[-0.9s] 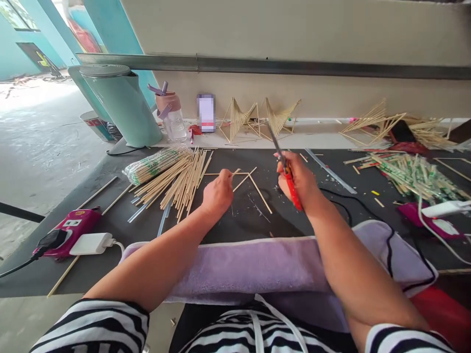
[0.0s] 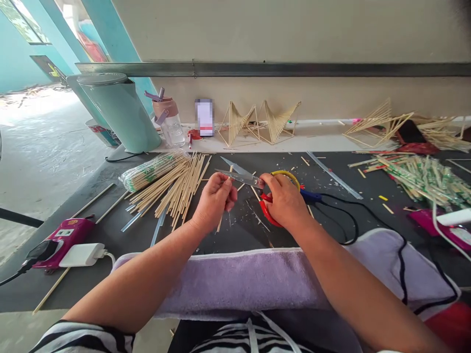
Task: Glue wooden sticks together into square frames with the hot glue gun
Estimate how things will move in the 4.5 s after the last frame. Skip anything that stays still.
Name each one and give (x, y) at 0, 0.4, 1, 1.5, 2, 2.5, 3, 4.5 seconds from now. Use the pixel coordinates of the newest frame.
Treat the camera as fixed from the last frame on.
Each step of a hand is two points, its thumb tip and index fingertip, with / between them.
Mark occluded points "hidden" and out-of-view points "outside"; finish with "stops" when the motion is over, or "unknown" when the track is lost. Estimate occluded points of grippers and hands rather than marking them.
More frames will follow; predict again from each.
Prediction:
single wooden stick: (224, 201) (226, 205) (228, 207) (226, 206) (227, 205) (231, 203) (233, 207) (229, 211)
left hand: (233, 179)/(230, 185) (235, 181)/(234, 186) (237, 181)/(233, 187) (236, 182)/(233, 185) (237, 182)/(234, 185) (236, 179)/(236, 185) (239, 183)/(239, 186) (236, 188)/(233, 192)

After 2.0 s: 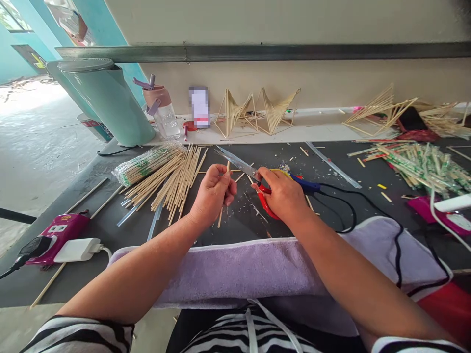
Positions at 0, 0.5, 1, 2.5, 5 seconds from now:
scissors with red and yellow handles: (256, 176) (255, 175) (256, 174) (255, 175) (181, 196)
single wooden stick: (223, 196) (227, 194) (229, 198) (225, 202) (217, 210)
left hand: (233, 172)/(230, 175) (232, 169)/(232, 175) (235, 173)/(235, 176) (232, 179)/(229, 182) (234, 204)/(235, 204)

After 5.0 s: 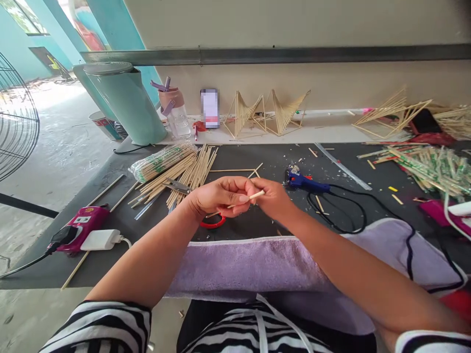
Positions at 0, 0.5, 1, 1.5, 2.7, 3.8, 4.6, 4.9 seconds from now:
single wooden stick: (234, 205) (236, 197) (237, 198) (238, 202) (241, 198) stops
left hand: (251, 199)/(250, 199) (248, 193)/(250, 195) (251, 197)/(251, 201) (249, 204)/(248, 209) (259, 197)/(252, 199) (262, 192)/(254, 195) (254, 185)/(252, 190) (257, 190)/(254, 194)

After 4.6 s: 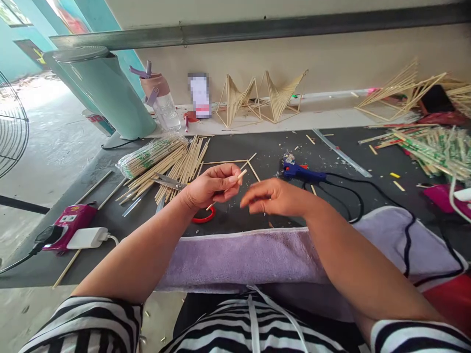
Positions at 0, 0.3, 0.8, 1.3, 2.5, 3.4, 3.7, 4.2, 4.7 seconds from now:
single wooden stick: (223, 192) (226, 193) (228, 194) (233, 200) (238, 216) (235, 215) (236, 215) (230, 210) (228, 201)
left hand: (239, 178)/(238, 184) (242, 183)/(241, 187) (246, 185)/(244, 190) (253, 197)/(250, 201) (261, 205)/(255, 207) (262, 204)/(259, 207) (260, 206)/(257, 209) (255, 190)/(251, 198) (249, 187)/(243, 189)
right hand: (251, 207)/(249, 208) (257, 183)/(264, 187) (262, 186)/(265, 188) (260, 188)/(266, 189) (253, 190)/(255, 191) (253, 189)/(255, 190) (251, 189)/(255, 190) (269, 171)/(269, 174) unknown

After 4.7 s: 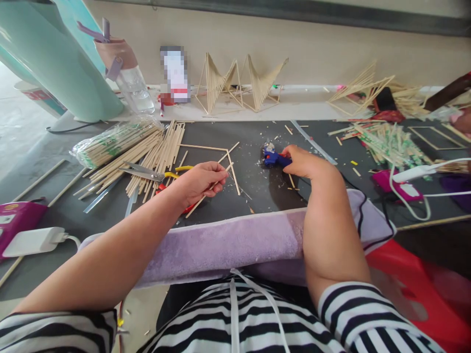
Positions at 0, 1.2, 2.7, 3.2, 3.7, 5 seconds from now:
blue hot glue gun: hidden (266, 144) (260, 153) (261, 152) (267, 148) (276, 150)
single wooden stick: (210, 190) (208, 169) (205, 169) (204, 170) (202, 168) (205, 171)
left hand: (231, 175)/(225, 177) (220, 170)/(216, 171) (219, 164)/(216, 165) (218, 163)/(217, 165) (221, 160)/(219, 161) (222, 160)/(222, 163)

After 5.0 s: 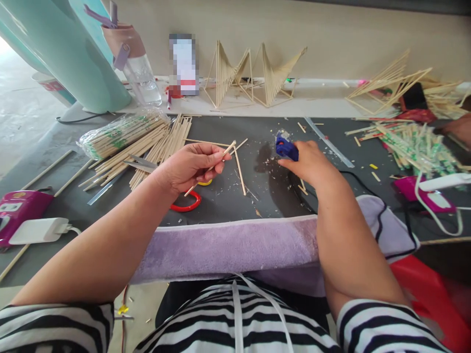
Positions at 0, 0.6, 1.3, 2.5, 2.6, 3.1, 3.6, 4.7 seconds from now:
blue hot glue gun: (287, 149) (289, 161) stops
single wooden stick: (210, 169) (214, 188) (218, 194) stops
left hand: (229, 157)/(229, 161) (231, 191)/(232, 193) (230, 192)/(229, 197) (231, 195)/(231, 196) (231, 195)/(231, 196) (232, 195)/(232, 196) (231, 194)/(232, 196) (231, 194)/(237, 195)
right hand: (278, 160)/(288, 150) (240, 173)/(245, 175) (237, 176)/(244, 178) (237, 177)/(244, 178) (237, 177)/(244, 178) (237, 176)/(244, 178) (240, 176)/(245, 185) (242, 186)/(247, 189)

